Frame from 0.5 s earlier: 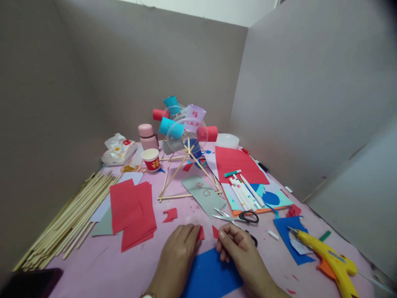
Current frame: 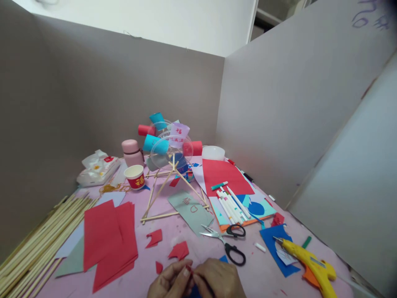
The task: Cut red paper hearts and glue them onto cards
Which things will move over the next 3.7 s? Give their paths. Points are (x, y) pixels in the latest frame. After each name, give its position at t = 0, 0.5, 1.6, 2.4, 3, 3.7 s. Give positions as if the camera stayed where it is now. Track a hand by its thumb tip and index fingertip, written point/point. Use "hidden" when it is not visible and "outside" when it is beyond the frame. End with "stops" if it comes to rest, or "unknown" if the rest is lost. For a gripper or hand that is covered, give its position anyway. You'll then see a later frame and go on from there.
red paper heart: (196, 264) (188, 274) (194, 284) (196, 281) (196, 295) outside
right hand: (194, 275)/(191, 284) (191, 278)/(190, 283) (194, 270)/(200, 279) (198, 266)/(200, 289) (193, 286)/outside (188, 291)/outside

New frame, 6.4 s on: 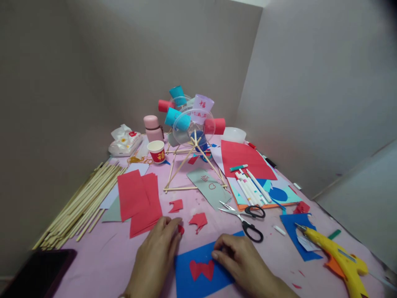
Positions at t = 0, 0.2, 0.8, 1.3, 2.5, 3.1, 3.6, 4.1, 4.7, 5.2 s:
small folded red paper heart: (181, 230) (187, 228) (208, 221) (209, 223) (224, 198) (221, 205) (235, 195) (204, 249) (203, 250) (203, 242)
green card with red drawing: (210, 188) (210, 188) (210, 188) (210, 188) (210, 188) (206, 197) (203, 205) (199, 224) (194, 248) (194, 248)
left hand: (180, 234)/(183, 229) (181, 231)/(182, 239) (208, 223)/(211, 227) (207, 228)/(212, 222) (203, 199)/(203, 194) unknown
right hand: (213, 256)/(213, 260) (215, 249)/(214, 256) (211, 220)/(212, 230) (210, 220)/(207, 227) (224, 196)/(225, 206) (223, 200)/(224, 210) (238, 194)/(236, 203) (206, 244)/(204, 251) (206, 245)/(206, 253) (209, 241)/(208, 247)

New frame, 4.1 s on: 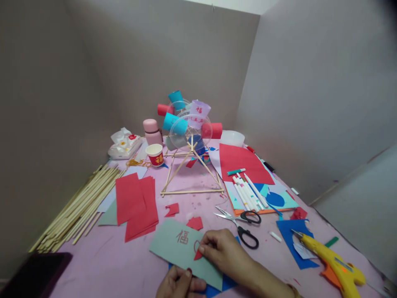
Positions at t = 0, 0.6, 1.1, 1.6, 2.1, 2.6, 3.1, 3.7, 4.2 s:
green card with red drawing: (195, 228) (190, 253) (190, 253) (190, 253) (190, 253) (190, 253) (190, 253) (190, 253) (193, 254)
right hand: (201, 250)/(198, 257) (200, 250)/(200, 258) (204, 246)/(203, 252) (210, 238)/(210, 243) (207, 246)/(207, 240) stops

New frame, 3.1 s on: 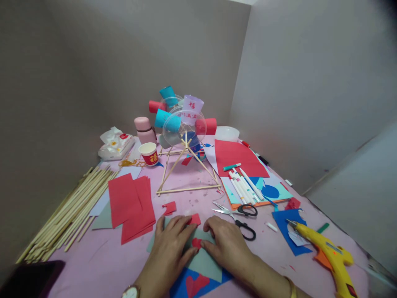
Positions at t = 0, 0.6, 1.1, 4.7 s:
small folded red paper heart: (197, 243) (196, 244) (197, 245) (207, 285)
green card with red drawing: (191, 251) (191, 251) (192, 251) (194, 295)
left hand: (194, 246)/(199, 226) (193, 244)/(200, 225) (191, 241)/(193, 236) unknown
right hand: (205, 242)/(204, 233) (205, 242)/(204, 234) (205, 243)/(205, 236) outside/(210, 287)

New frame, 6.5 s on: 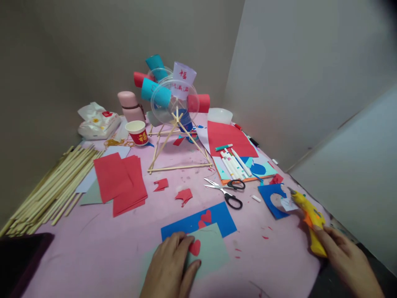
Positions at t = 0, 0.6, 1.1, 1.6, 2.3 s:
yellow hot glue gun: (311, 214) (313, 214) (323, 212) (323, 218) (326, 216)
white paper scrap: (289, 204) (279, 203) (300, 204) (287, 202) (311, 195)
right hand: (314, 227)/(313, 232) (308, 228)/(312, 228) (331, 227)/(317, 228) (337, 236)/(321, 237) (337, 233)/(322, 235)

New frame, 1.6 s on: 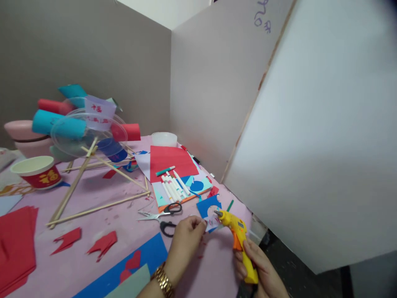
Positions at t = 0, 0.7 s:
white paper scrap: (211, 221) (217, 212)
left hand: (207, 221)/(205, 231) (223, 225)/(222, 226)

